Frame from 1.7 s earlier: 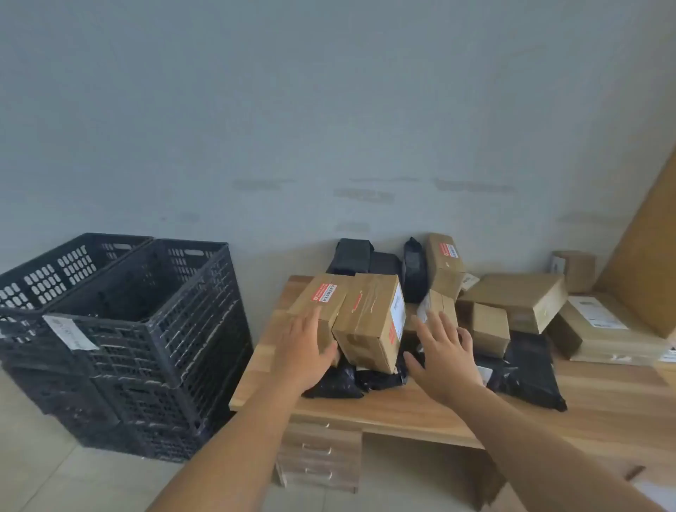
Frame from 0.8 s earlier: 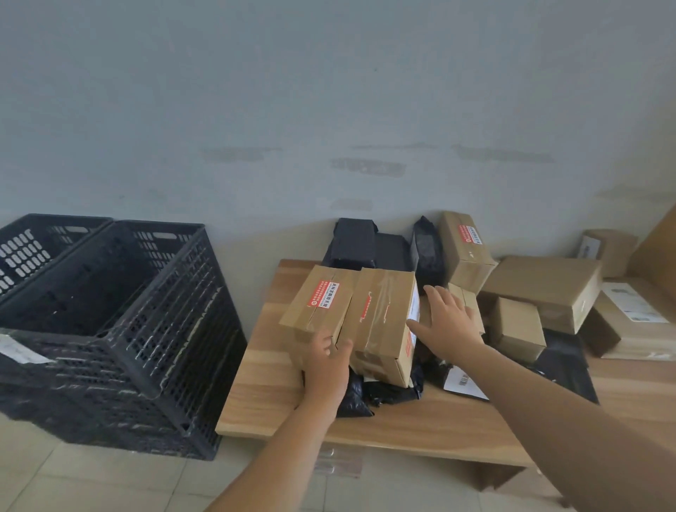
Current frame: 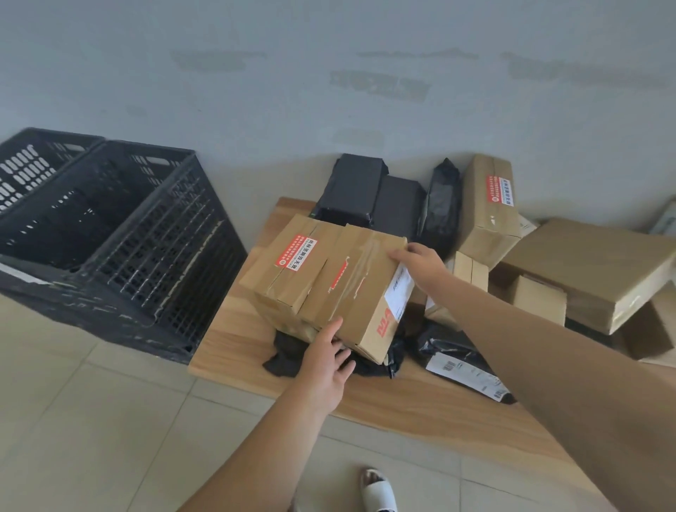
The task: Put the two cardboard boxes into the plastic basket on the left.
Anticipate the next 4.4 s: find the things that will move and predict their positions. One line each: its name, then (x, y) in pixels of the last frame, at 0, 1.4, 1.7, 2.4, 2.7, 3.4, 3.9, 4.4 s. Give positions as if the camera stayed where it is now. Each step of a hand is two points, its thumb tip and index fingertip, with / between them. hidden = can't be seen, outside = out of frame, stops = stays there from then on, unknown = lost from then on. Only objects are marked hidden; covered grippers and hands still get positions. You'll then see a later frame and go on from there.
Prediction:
cardboard box with red lettering and shipping label: (359, 292) (286, 246) (295, 247) (287, 179) (305, 210) (307, 232) (293, 220) (227, 120)
left hand: (342, 320)/(339, 328) (232, 224)/(220, 212) (245, 229)/(273, 202) (266, 178)/(254, 133) (245, 218)/(256, 200) (303, 222)/(289, 185) (277, 240)/(262, 181) (106, 188)/(50, 112)
right hand: (388, 249)/(391, 253) (354, 240)/(338, 243) (365, 276)/(359, 290) (404, 210)/(370, 212) (383, 183)/(352, 186) (387, 247)/(365, 252) (372, 260)/(342, 264) (304, 152)/(315, 73)

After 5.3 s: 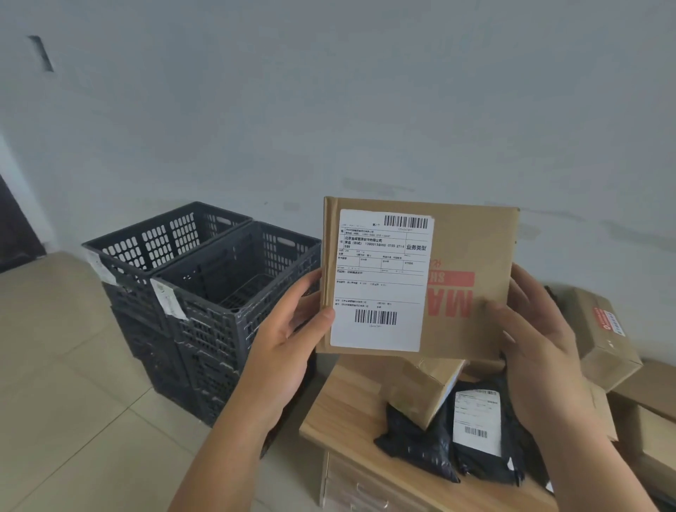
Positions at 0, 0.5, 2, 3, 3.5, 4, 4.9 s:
cardboard box with red lettering and shipping label: (418, 279) (258, 363) (108, 290) (143, 206) (181, 251) (210, 246) (211, 238)
left hand: (332, 312)/(331, 273) (162, 419)/(154, 375) (31, 307)/(23, 287) (91, 196)/(103, 200) (158, 236)/(158, 240) (189, 236)/(189, 243) (186, 228)/(185, 238)
right hand: (492, 303)/(503, 259) (319, 355)/(311, 326) (157, 266)/(151, 255) (158, 208)/(159, 208) (178, 248)/(190, 256) (210, 238)/(224, 247) (210, 232)/(227, 237)

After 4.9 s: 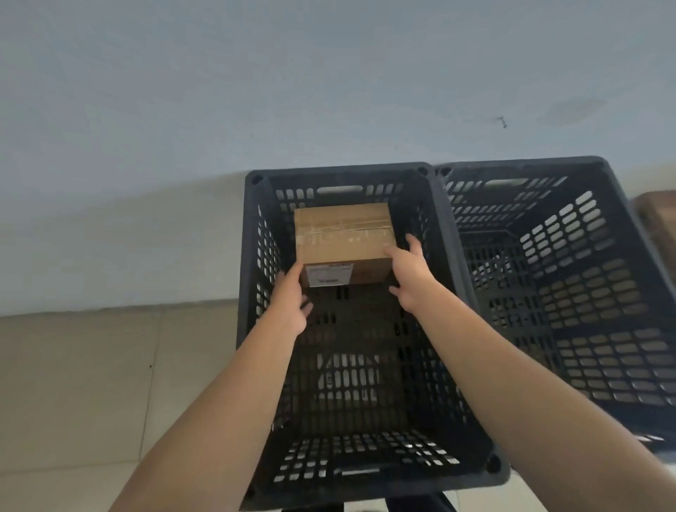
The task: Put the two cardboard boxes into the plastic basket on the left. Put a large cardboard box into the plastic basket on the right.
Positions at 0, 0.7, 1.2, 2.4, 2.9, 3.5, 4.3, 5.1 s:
left hand: (305, 260)/(290, 270) (508, 367)/(525, 370) outside outside outside outside outside outside
right hand: (385, 248)/(406, 235) (608, 431)/(591, 414) outside outside outside outside outside outside

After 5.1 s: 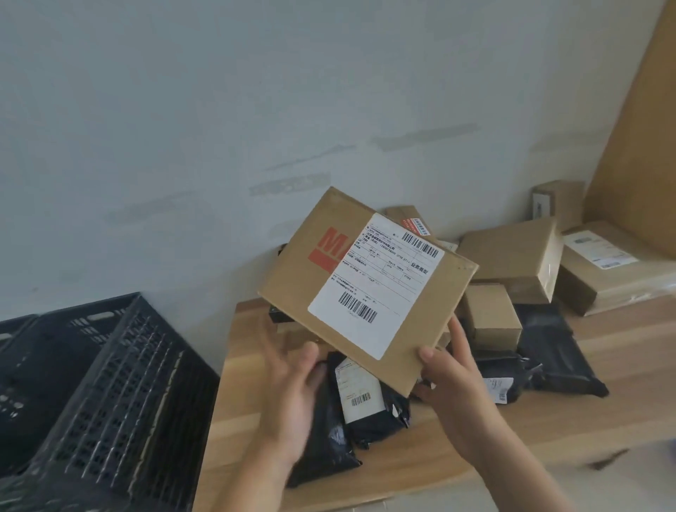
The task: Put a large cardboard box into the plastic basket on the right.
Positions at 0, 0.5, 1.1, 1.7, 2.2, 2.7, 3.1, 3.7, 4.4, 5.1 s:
cardboard box with red lettering and red sticker: (368, 289) (354, 318) (372, 338) (337, 364) outside outside outside outside outside outside
left hand: (328, 349)/(267, 300) (251, 350)/(255, 290) (274, 377)/(276, 315) (220, 432)/(233, 362) outside unknown
right hand: (414, 360)/(433, 298) (449, 363)/(422, 292) (475, 377)/(436, 314) (441, 393)/(405, 328) outside/(165, 477) unknown

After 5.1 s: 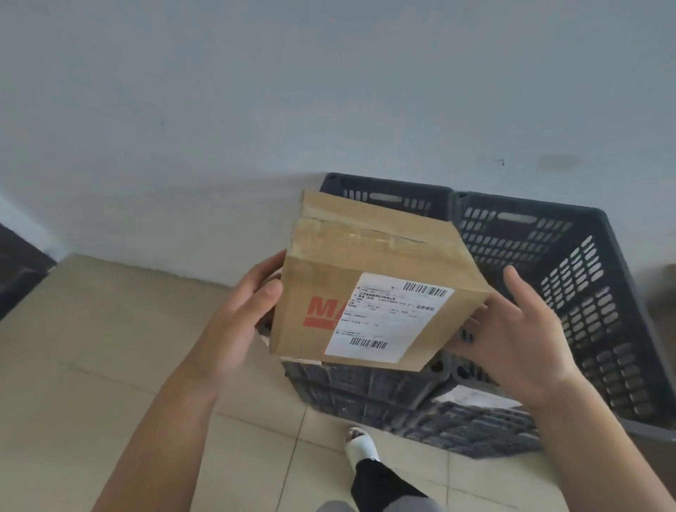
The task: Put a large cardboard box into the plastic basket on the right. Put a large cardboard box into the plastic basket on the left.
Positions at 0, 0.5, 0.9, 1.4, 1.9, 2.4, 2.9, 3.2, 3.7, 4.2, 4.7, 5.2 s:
left hand: (283, 280)/(296, 254) (335, 243)/(343, 254) (346, 268)/(349, 263) (354, 269)/(341, 245) (351, 264)/(335, 237) (410, 286)/(420, 278) (551, 365)/(571, 363) outside outside outside outside outside
right hand: (501, 268)/(439, 274) (427, 273)/(416, 274) (393, 287)/(406, 284) (399, 278)/(418, 262) (397, 276)/(426, 262) (444, 295)/(443, 289) (631, 408)/(632, 396) outside outside outside outside outside

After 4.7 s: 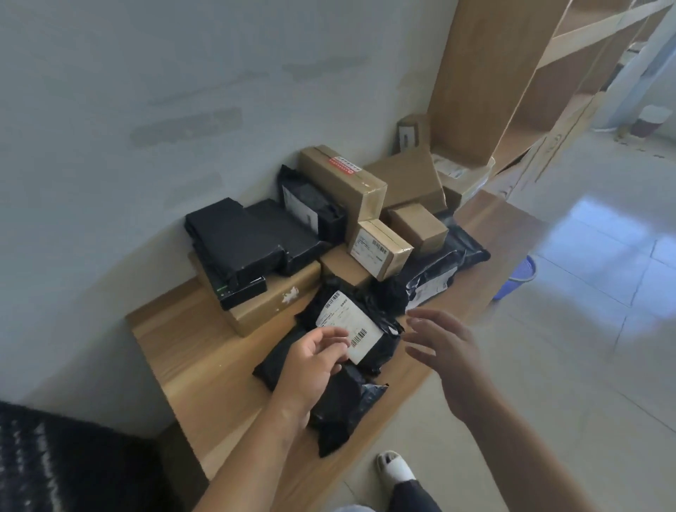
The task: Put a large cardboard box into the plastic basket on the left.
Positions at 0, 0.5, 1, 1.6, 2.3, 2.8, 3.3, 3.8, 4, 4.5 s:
large flat square cardboard box with red sticker: (343, 186) (348, 180) (342, 181) (389, 139) (389, 203) (416, 222) (416, 237) (409, 296) (402, 296) (448, 505)
left hand: (341, 344)/(347, 336) (362, 289)/(362, 283) (377, 302)/(375, 292) (390, 235)/(357, 237) (433, 278)/(367, 242) (498, 308)/(417, 258) (481, 316)/(428, 273) (506, 411)/(418, 368) (480, 437)/(418, 375) outside
right hand: (412, 322)/(406, 315) (365, 212)/(378, 185) (353, 190)/(365, 169) (469, 140)/(458, 112) (508, 188)/(461, 184) (511, 187)/(485, 160) (508, 214)/(477, 190) (498, 256)/(468, 231) (503, 257)/(475, 234) (593, 401)/(550, 374)

